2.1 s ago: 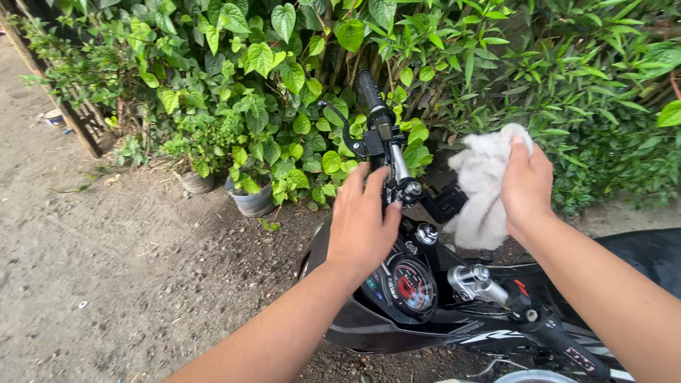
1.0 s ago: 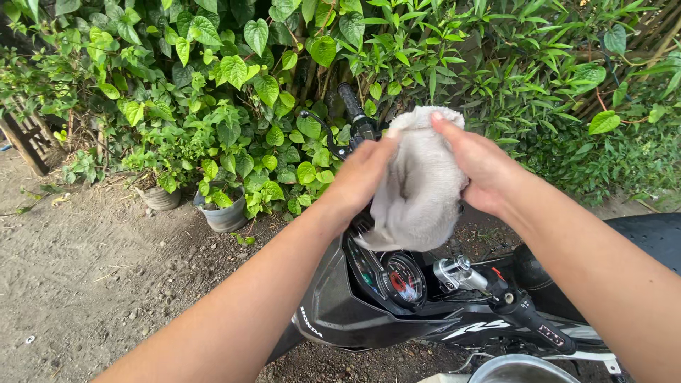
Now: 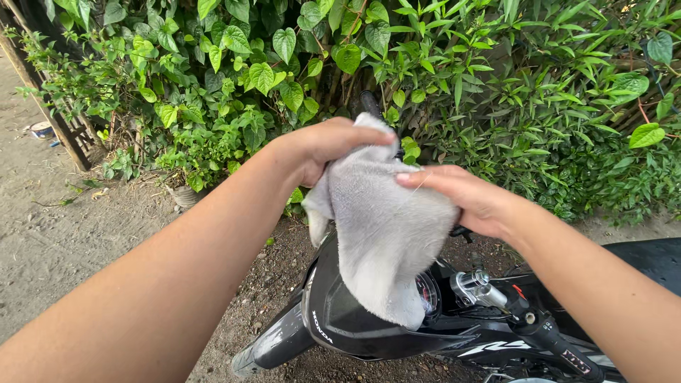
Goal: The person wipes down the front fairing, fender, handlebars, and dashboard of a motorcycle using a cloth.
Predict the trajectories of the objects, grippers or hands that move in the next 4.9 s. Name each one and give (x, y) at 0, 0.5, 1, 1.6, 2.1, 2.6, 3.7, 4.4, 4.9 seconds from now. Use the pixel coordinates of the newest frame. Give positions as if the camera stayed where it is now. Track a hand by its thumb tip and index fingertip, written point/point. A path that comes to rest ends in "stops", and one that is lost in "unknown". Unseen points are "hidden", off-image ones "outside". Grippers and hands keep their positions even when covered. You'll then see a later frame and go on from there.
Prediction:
white cloth: (381, 218) (392, 233) (392, 225) (360, 237) (360, 237) (343, 213) (378, 251) (371, 259) (355, 268)
left hand: (391, 134)/(391, 152) (317, 170)/(312, 189) (349, 211)/(373, 239) (292, 198)/(294, 181) (272, 186)/(269, 191) (235, 149)/(230, 153) (366, 195)/(359, 193) (347, 206)/(346, 206) (325, 237)/(314, 239)
right hand: (407, 180)/(399, 182) (418, 162)/(385, 158) (414, 167)/(385, 148) (436, 196)/(427, 166) (449, 182)/(447, 175) (459, 144)/(449, 150) (425, 262)/(410, 255) (426, 255)/(413, 241) (364, 248)/(370, 240)

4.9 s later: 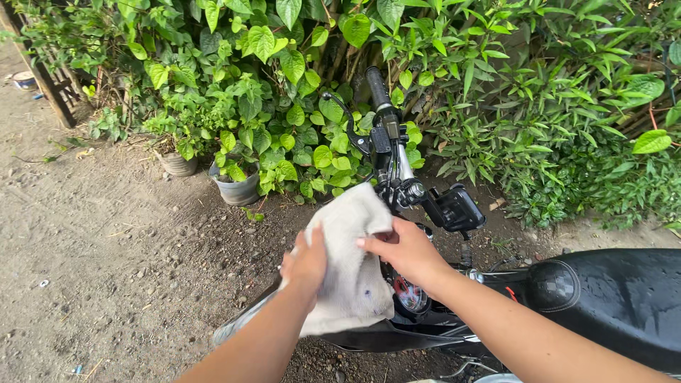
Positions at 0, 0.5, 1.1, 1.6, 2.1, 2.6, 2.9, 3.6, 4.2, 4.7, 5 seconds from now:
white cloth: (349, 261) (301, 218) (343, 244) (355, 220) (368, 215) (373, 220) (365, 223) (383, 161) (382, 136) (376, 135) (376, 139)
left hand: (320, 225)/(307, 226) (236, 151)/(251, 160) (339, 209)/(340, 195) (350, 177)/(364, 190) (372, 180)/(373, 177) (378, 202)/(378, 189) (373, 201)/(373, 198) (373, 140)/(364, 143) (390, 116)/(378, 131) (399, 124)/(392, 129) (393, 126)/(389, 131)
right hand: (362, 242)/(368, 234) (386, 196)/(385, 189) (391, 266)/(398, 233) (408, 163)/(422, 141) (377, 153)/(414, 140) (379, 156)/(415, 148) (386, 146)/(415, 136) (391, 127)/(406, 120) (396, 134)/(407, 128) (396, 136)/(407, 138) (393, 136)/(405, 134)

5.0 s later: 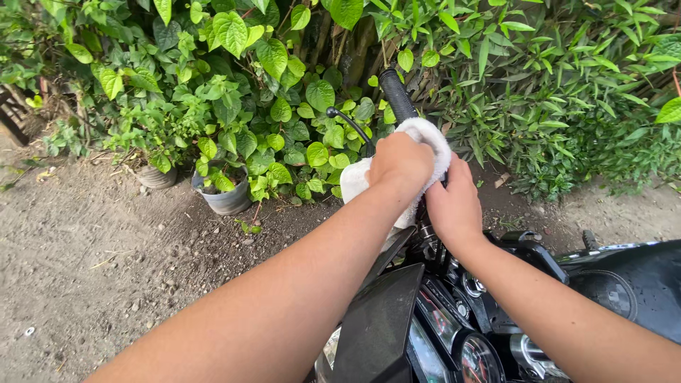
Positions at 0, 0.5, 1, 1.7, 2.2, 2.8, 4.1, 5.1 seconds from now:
white cloth: (402, 165) (350, 253) (331, 317) (358, 286) (380, 254) (361, 255) (368, 253) (356, 230)
left hand: (426, 150)/(416, 151) (342, 213)/(354, 219) (333, 288)/(332, 287) (392, 268)/(380, 257) (405, 250)/(399, 242) (382, 230)/(389, 241) (383, 229)/(396, 243) (323, 165)/(367, 171)
right hand: (431, 168)/(442, 157) (425, 160)/(435, 146) (422, 162)/(432, 149) (435, 161)/(443, 148) (426, 161)/(439, 145) (405, 177)/(430, 141) (468, 149)/(434, 148) (443, 184)/(443, 150)

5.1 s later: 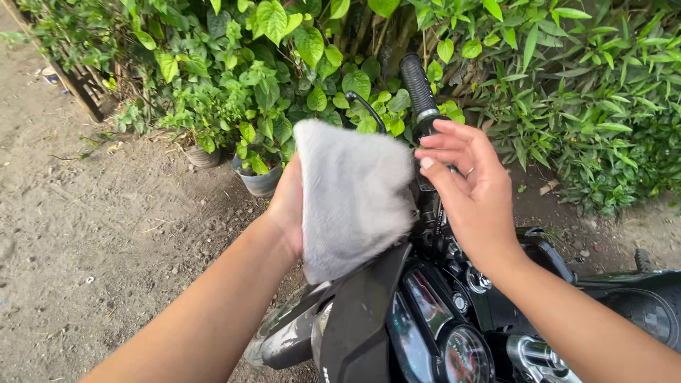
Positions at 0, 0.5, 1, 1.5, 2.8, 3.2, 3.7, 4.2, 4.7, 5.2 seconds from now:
white cloth: (349, 200) (607, 217) (459, 287) (447, 283) (450, 299) (447, 290) (459, 290) (455, 286) (458, 294) (436, 287)
left hand: (323, 137)/(363, 145) (367, 186)/(381, 197) (354, 214)/(367, 228) (420, 244)/(384, 232) (390, 282)/(360, 245) (406, 286)/(376, 250) (360, 232)/(370, 238) (365, 225)/(371, 243) (364, 222)/(371, 240) (367, 223)/(374, 236)
right hand: (432, 159)/(439, 128) (628, 150)/(580, 148) (415, 340)/(399, 270) (407, 353)/(412, 288) (404, 354)/(384, 295) (403, 346)/(392, 301) (418, 363)/(395, 310) (412, 289)/(400, 281) (396, 281)/(386, 272) (381, 265)/(378, 257)

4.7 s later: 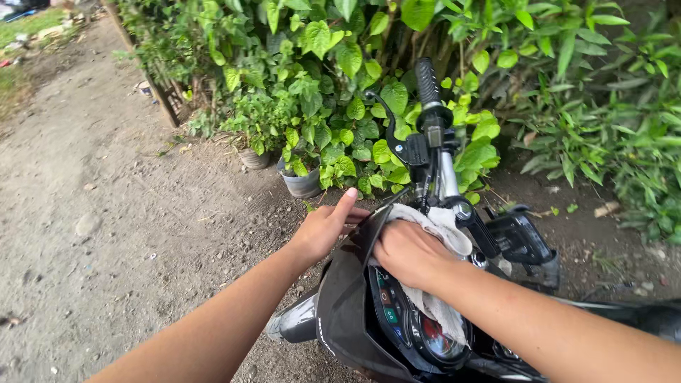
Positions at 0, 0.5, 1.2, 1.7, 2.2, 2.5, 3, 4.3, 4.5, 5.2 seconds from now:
white cloth: (428, 261) (421, 265) (429, 250) (438, 259) (419, 172) (300, 171) (344, 234) (335, 254) (368, 224) (316, 273)
left hand: (352, 191)/(365, 215) (353, 193)/(367, 212) (349, 200)/(366, 213) (355, 199)/(370, 211) (391, 170)/(391, 169) (276, 112)/(321, 135) (330, 222)/(344, 225) (340, 225)/(342, 230) (354, 218)/(353, 214) (316, 253)/(340, 256)
right hand: (371, 241)/(368, 238) (370, 237)/(372, 235) (391, 270)/(398, 258) (410, 297)/(426, 295) (444, 93)/(415, 90) (405, 163)/(397, 152) (415, 210)/(430, 155) stops

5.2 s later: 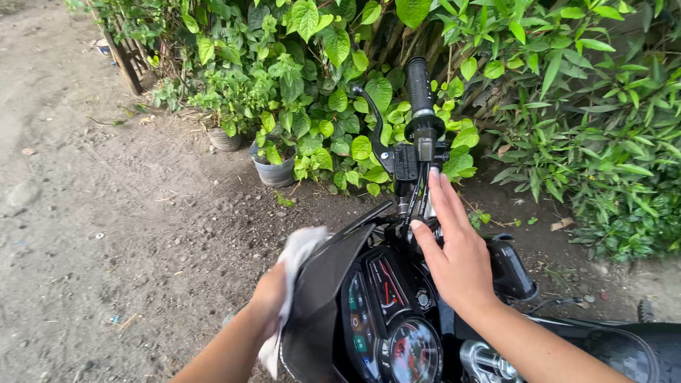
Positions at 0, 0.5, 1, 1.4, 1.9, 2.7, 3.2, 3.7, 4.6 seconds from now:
white cloth: (293, 277) (284, 297) (262, 318) (287, 273) (354, 222) (382, 226) (367, 183) (410, 184) (401, 199)
left hand: (295, 255)/(319, 258) (283, 272)/(313, 277) (265, 289)/(299, 293) (289, 252)/(309, 252) (356, 208)/(354, 209) (388, 199)/(382, 205) (374, 136)/(378, 146) (407, 120)/(411, 142) (391, 113)/(405, 151)
right hand: (416, 222)/(435, 169) (418, 223)/(437, 169) (404, 224)/(421, 168) (410, 223)/(430, 169) (411, 217)/(411, 175) (391, 270)/(415, 215) (420, 216)/(419, 185) (437, 141)/(385, 156) (436, 159)/(398, 165)

